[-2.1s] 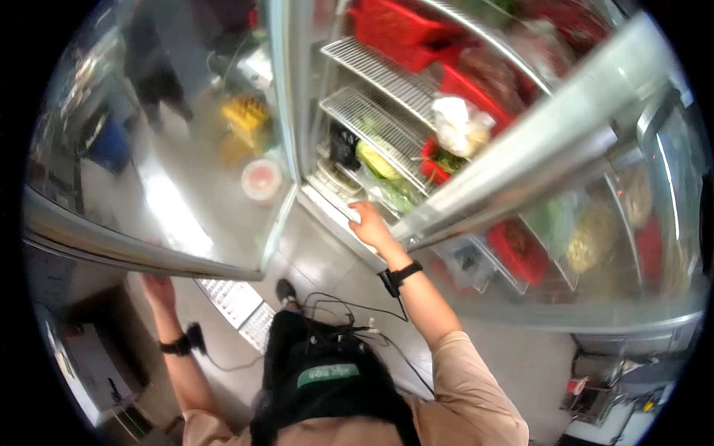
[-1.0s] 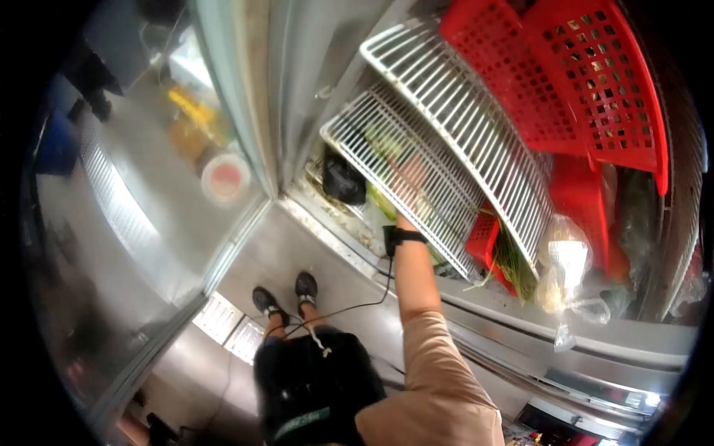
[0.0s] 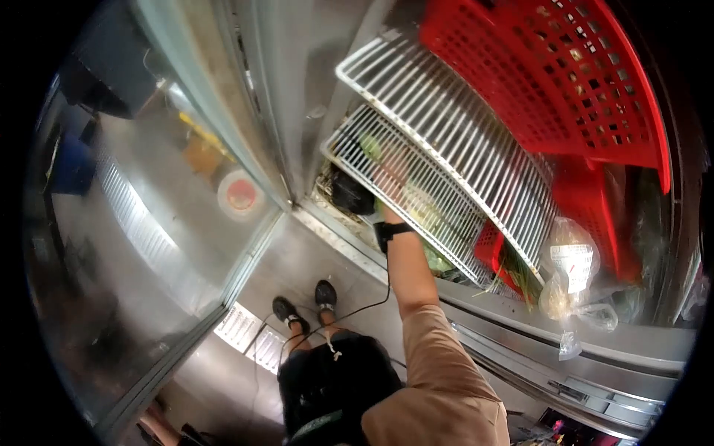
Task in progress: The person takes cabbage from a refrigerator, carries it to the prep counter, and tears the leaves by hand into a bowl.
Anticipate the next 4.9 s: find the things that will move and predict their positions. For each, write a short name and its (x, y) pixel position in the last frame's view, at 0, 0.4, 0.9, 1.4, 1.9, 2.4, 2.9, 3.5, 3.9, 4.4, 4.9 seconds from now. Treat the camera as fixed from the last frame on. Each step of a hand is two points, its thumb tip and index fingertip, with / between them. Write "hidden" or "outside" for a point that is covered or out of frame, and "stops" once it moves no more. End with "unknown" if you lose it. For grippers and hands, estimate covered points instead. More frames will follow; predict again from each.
glass refrigerator door: (151, 223) (152, 226) (160, 229) (162, 221) (161, 215) (156, 220) (153, 216) (112, 185) (52, 219) (82, 88) (98, 66)
large pale cabbage half: (411, 206) (402, 207) (387, 212) (393, 214) (392, 225) (398, 222) (394, 267) (395, 402) outside outside (134, 393)
left hand: (146, 380)/(144, 372) (150, 383)/(146, 373) (143, 373)/(142, 364) (141, 361)/(139, 352) (135, 356)/(133, 346) (132, 358)/(130, 346) (125, 362)/(122, 349) (95, 372)/(96, 354) (129, 381)/(129, 371) (95, 275)/(96, 263) (53, 221)/(60, 216)
right hand: (384, 177)/(394, 173) (406, 203)/(414, 199) (408, 220)/(417, 211) (403, 228)/(423, 221) (399, 236)/(419, 219) (406, 220)/(421, 210) (409, 255)/(415, 249) (398, 389)/(391, 376) outside/(341, 434) (247, 445)/(250, 426) (172, 389)/(177, 371)

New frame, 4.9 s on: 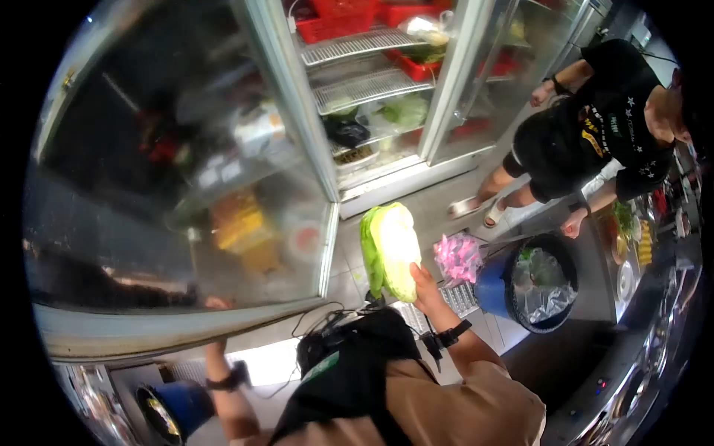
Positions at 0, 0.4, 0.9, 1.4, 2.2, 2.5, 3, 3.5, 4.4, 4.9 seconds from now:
glass refrigerator door: (184, 178) (183, 164) (201, 145) (192, 150) (191, 201) (196, 209) (216, 268) (262, 197) stops
large pale cabbage half: (392, 251) (351, 296) (332, 366) (357, 338) (448, 183) (413, 129) (393, 98) (428, 135) (432, 134) (412, 110)
left hand: (218, 310)/(223, 300) (210, 310)/(212, 299) (211, 342)/(212, 334) (198, 327)/(202, 316) (250, 348)/(252, 340) (279, 341)/(269, 344) (263, 367)/(264, 361) (386, 147)/(385, 141) (376, 108)/(374, 102) (386, 118)/(385, 112)
right hand: (410, 265)/(400, 260) (364, 320)/(359, 304) (351, 397)/(333, 370) (365, 368)/(359, 343) (463, 194)/(461, 191) (425, 129)/(423, 134) (401, 98)/(405, 104) (443, 134)/(437, 142) (447, 135)/(443, 139) (425, 110)/(419, 116)

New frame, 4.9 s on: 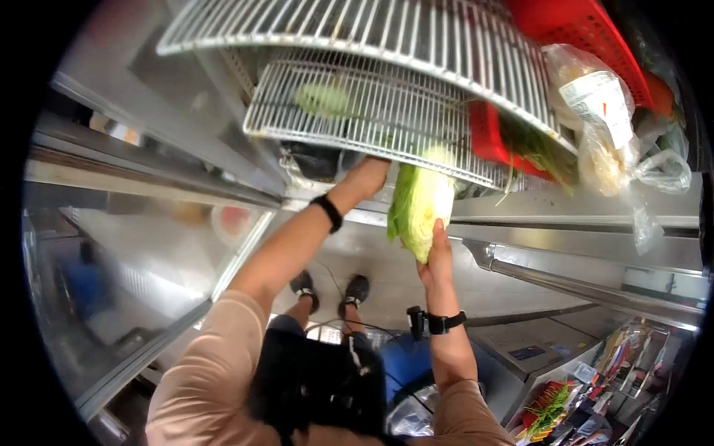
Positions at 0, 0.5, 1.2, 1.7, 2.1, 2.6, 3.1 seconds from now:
large pale cabbage half: (423, 203) (432, 199) (384, 145) stops
loose green cabbage leaf: hidden hidden (309, 212) (354, 215) (370, 230) (403, 252) (386, 200)
cabbage wedge with green outer leaves: (324, 100) (324, 100) (324, 100) (324, 100) (324, 100) (335, 105) (344, 111)
left hand: (380, 174)/(389, 158) (386, 151)/(387, 142) (276, 231)/(284, 212) (306, 250)/(321, 234) (328, 201)/(325, 168) (330, 113)/(320, 89) (323, 116)/(314, 93)
right hand: (439, 223)/(426, 216) (451, 216)/(439, 209) (383, 154)/(403, 143) (360, 201)/(344, 180) (396, 200)/(371, 196) (431, 226)/(409, 224) (416, 171)/(398, 167)

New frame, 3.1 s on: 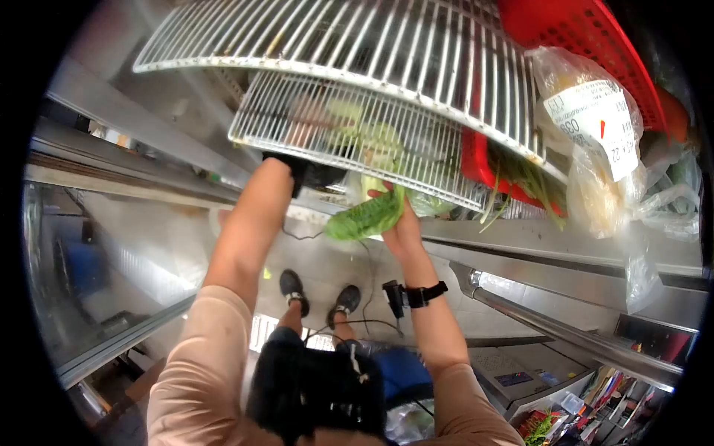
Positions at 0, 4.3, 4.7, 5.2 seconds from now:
loose green cabbage leaf: (368, 216) outside (569, 425) (618, 365)
cabbage wedge with green outer leaves: (338, 120) outside (597, 407) (635, 348)
right hand: (401, 190)/(383, 184) outside (587, 422)/(588, 410) (630, 362)/(622, 362)

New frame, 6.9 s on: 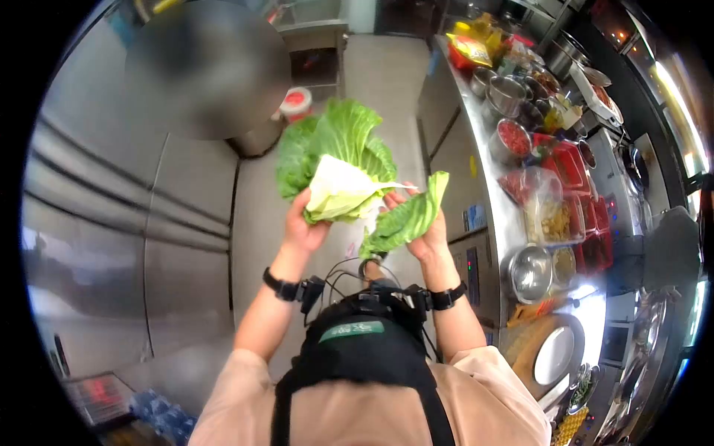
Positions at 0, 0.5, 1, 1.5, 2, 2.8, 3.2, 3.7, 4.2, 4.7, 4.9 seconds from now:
loose green cabbage leaf: (408, 219) (384, 61) outside outside outside outside outside outside outside outside outside
cabbage wedge with green outer leaves: (336, 167) (380, 32) outside outside outside (489, 0) (491, 1) outside outside outside outside
white bowl with blue-green pattern: hidden outside outside outside outside outside outside (532, 7) (530, 4) (540, 5) (534, 17)
left hand: (309, 191)/(328, 177) (377, 25)/(374, 24) outside outside outside outside outside (530, 2)/(529, 2) outside outside outside
right hand: (431, 189)/(408, 182) (391, 32)/(379, 33) outside outside outside (493, 3)/(499, 7) (491, 1)/(496, 6) outside outside outside outside

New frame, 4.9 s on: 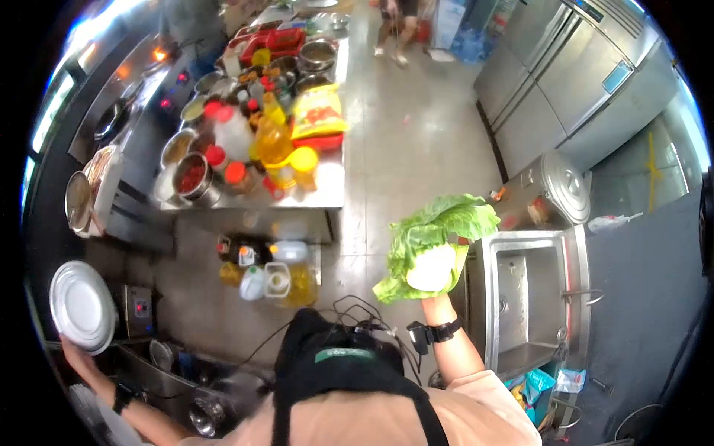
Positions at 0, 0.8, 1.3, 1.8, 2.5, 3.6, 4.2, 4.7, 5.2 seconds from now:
loose green cabbage leaf: (402, 290) (457, 100) (415, 38) (400, 8) outside outside outside outside outside
cabbage wedge with green outer leaves: (438, 245) (476, 78) (423, 22) outside outside outside outside outside outside
white bowl with blue-green pattern: (83, 308) (384, 119) (386, 64) (382, 26) outside outside (339, 1) stops
left hand: (64, 330)/(69, 322) (361, 91)/(364, 100) (373, 45)/(374, 51) (366, 18)/(370, 22) outside outside outside (331, 6)/(332, 9) (323, 3)/(319, 3)
right hand: (444, 238)/(419, 222) (477, 80)/(463, 73) (427, 25)/(416, 22) outside outside outside outside outside outside

